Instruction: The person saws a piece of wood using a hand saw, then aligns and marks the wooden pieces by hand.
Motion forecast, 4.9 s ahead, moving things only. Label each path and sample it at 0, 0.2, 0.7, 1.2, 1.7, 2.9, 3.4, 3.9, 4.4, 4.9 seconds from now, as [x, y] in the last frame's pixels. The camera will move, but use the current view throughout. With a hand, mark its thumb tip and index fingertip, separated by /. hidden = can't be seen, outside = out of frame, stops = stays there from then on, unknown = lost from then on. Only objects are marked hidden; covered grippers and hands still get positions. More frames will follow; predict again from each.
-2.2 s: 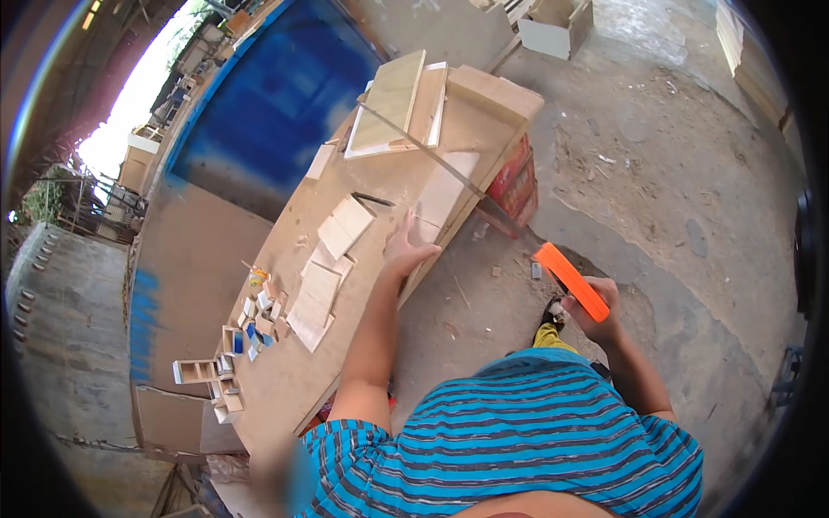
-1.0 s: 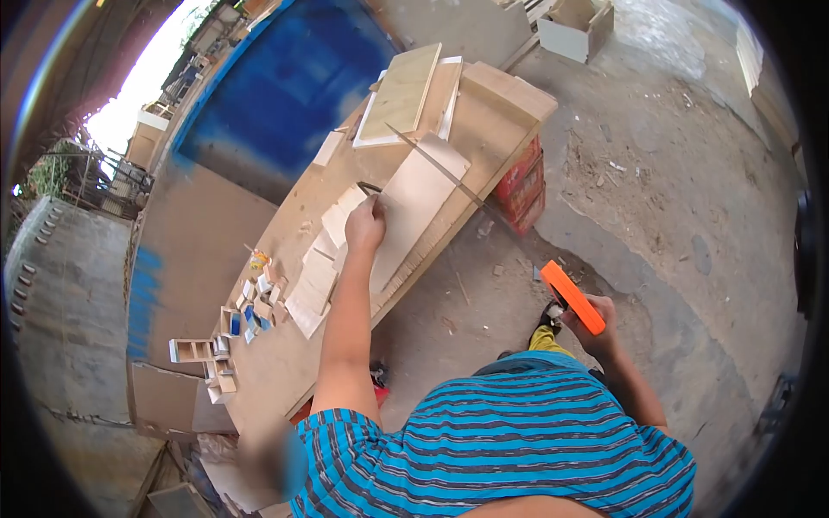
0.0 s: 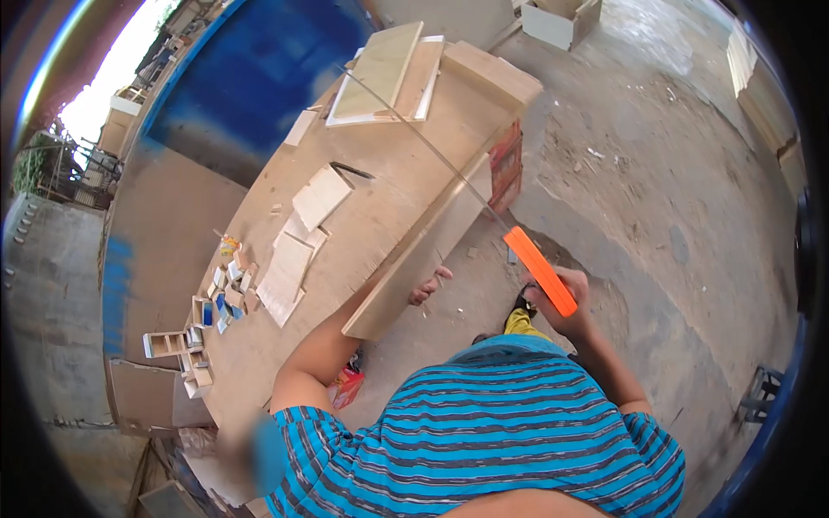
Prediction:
hand saw with orange handle: [477, 194] [454, 200] [405, 248] [514, 221] [534, 219] [563, 177] [527, 195] [493, 215] [456, 238] [453, 232]
long pale plywood board: [421, 253] [455, 287] [430, 344] [420, 298] [393, 156] [411, 157] [407, 161] [424, 186] [423, 192] [422, 192]
left hand: [429, 260]/[450, 278] [451, 301]/[460, 305] [442, 312]/[458, 296] [358, 298]/[378, 289] [372, 150]/[375, 149] [423, 152]/[393, 140] [430, 193]/[391, 142] [433, 226]/[394, 170] [406, 196]/[388, 182] [404, 196]/[390, 183]
right hand: [526, 294]/[530, 283] [494, 299]/[499, 268] [469, 328]/[466, 295] [557, 286]/[560, 273] [577, 289]/[583, 276] [599, 265]/[599, 261] [575, 281]/[576, 272] [546, 302]/[554, 302] [492, 305]/[504, 300] [489, 305]/[499, 304]

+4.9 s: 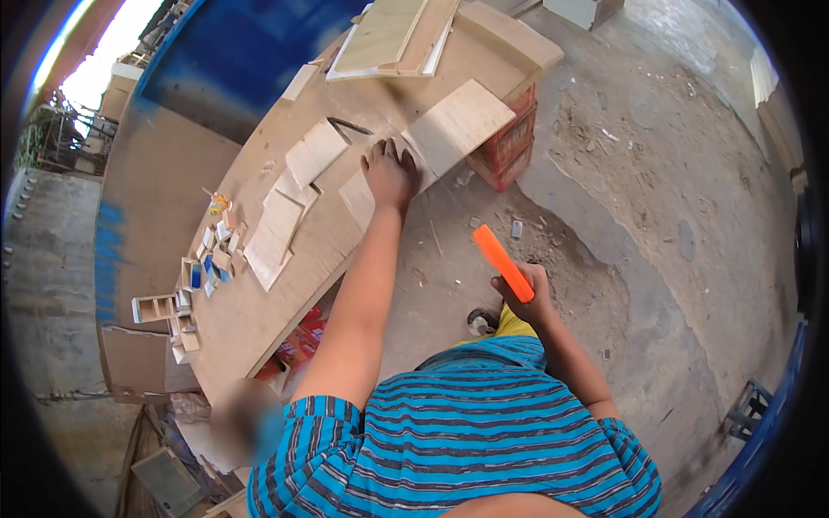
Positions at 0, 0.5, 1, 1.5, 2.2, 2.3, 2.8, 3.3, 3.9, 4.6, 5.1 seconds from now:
hand saw with orange handle: [457, 197] [443, 191] [436, 175] [494, 234] [442, 187] [418, 165] [488, 233] [508, 239] [431, 173] [496, 234] [480, 206]
right hand: [492, 282]/[502, 281] [487, 278]/[498, 280] [481, 264]/[489, 265] [548, 329]/[560, 328] [490, 272]/[503, 273] [471, 244]/[481, 246] [534, 332]/[541, 328] [575, 342]/[585, 338] [473, 248]/[479, 245] [548, 330]/[567, 332] [544, 286]/[555, 292]

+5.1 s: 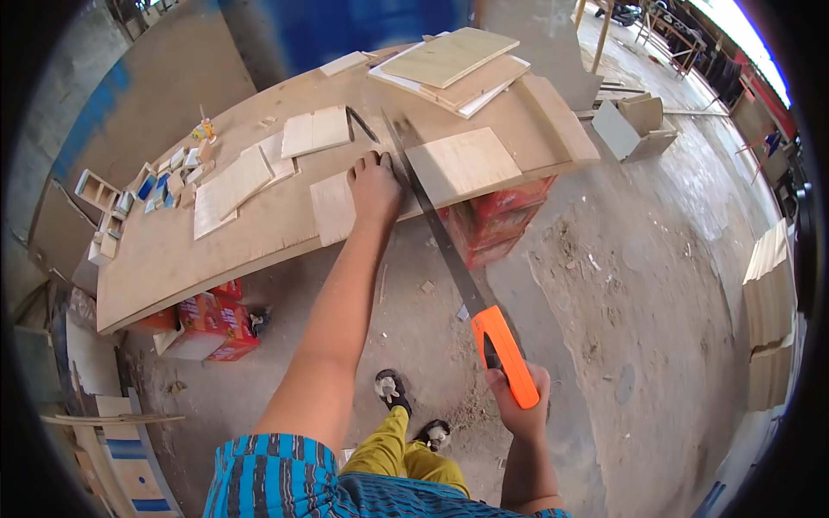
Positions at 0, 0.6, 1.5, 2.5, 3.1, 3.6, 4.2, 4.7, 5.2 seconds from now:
hand saw with orange handle: [453, 262] [429, 228] [442, 290] [442, 301] [432, 277] [426, 240] [423, 237] [433, 260] [432, 235]
left hand: [390, 174]/[385, 162] [393, 178]/[390, 164] [389, 177]/[387, 163] [392, 178]/[390, 165] [394, 161]/[391, 152] stops
right hand: [485, 376]/[494, 388] [442, 341]/[454, 338] [439, 412]/[454, 418] [449, 426]/[464, 433] [422, 410]/[434, 403] [424, 361]/[435, 366] [411, 365]/[427, 366] [430, 393]/[446, 392] [429, 359]/[442, 355]

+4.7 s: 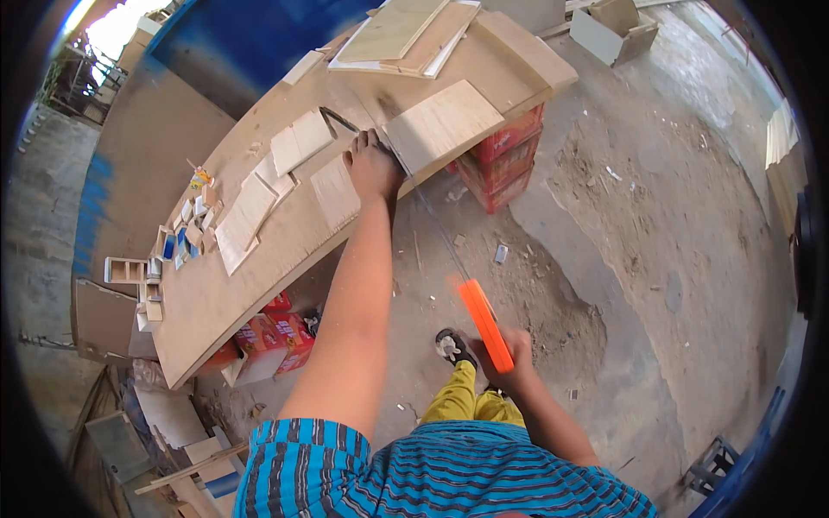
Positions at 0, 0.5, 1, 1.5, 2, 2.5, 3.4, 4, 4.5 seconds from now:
hand saw with orange handle: [438, 227] [424, 208] [458, 264] [454, 262] [421, 205] [407, 176] [426, 215] [437, 198] [400, 155]
right hand: [468, 348]/[482, 344] [453, 320]/[464, 313] [491, 387]/[502, 390] [478, 382]/[489, 377] [441, 317]/[451, 313] [432, 274]/[446, 276] [449, 327]/[459, 325] [468, 312]/[487, 302] [420, 253]/[432, 241]

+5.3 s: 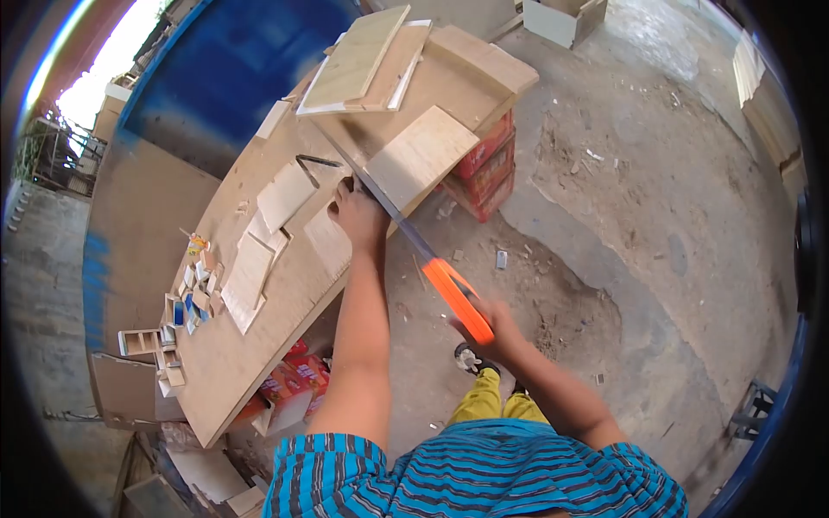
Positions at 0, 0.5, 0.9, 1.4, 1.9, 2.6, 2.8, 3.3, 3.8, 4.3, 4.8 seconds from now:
hand saw with orange handle: [405, 229] [383, 208] [414, 249] [426, 243] [404, 228] [386, 241] [389, 239] [365, 236] [409, 242] [391, 237] [452, 285]
long pale plywood board: [390, 184] [386, 186] [387, 186] [382, 183] [373, 188] [381, 183] [379, 181] [383, 181] [380, 194] stops
left hand: [374, 190]/[357, 174] [366, 190]/[354, 175] [366, 191]/[356, 173] [379, 199]/[349, 174] [394, 227]/[341, 181] [378, 228]/[349, 186] [373, 223]/[355, 196] [376, 216]/[358, 189] [368, 213]/[345, 185] [356, 195]/[349, 180] [349, 192]/[348, 181]
right hand: [453, 327]/[459, 319] [425, 292]/[433, 285] [453, 351]/[460, 346] [473, 328]/[486, 326] [466, 307]/[481, 310] [465, 342]/[476, 336] [461, 335]/[470, 328] [434, 338]/[443, 320] [461, 329]/[476, 333] [427, 327]/[437, 321] [497, 374]/[507, 367]

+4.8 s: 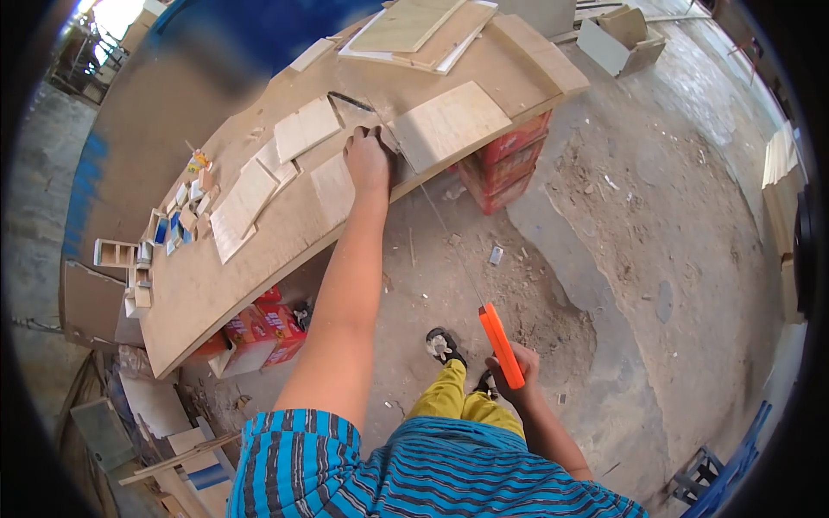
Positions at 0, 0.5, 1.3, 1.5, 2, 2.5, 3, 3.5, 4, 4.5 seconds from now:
hand saw with orange handle: [460, 259] [440, 226] [441, 234] [418, 195] [435, 215] [434, 232] [432, 220] [415, 216] [432, 190] [409, 179]
long pale plywood board: [408, 146] [397, 141] [404, 140] [406, 138] [408, 138] [426, 153] [417, 147] [408, 143] [404, 135] [398, 140]
left hand: [377, 139]/[378, 129] [371, 142]/[369, 129] [379, 136]/[374, 121] [379, 137]/[372, 121] [377, 136]/[373, 120] [383, 140]/[382, 127] [384, 139]/[383, 125] [379, 137]/[380, 124] [386, 130]/[374, 115] [398, 135]/[375, 110]
right hand: [485, 363]/[496, 358] [465, 337]/[475, 338] [451, 346]/[462, 340] [427, 307]/[439, 299] [450, 338]/[461, 333] [449, 352]/[459, 347] [456, 342]/[465, 355] [416, 337]/[427, 338] [472, 289]/[482, 302] [464, 321]/[474, 318]

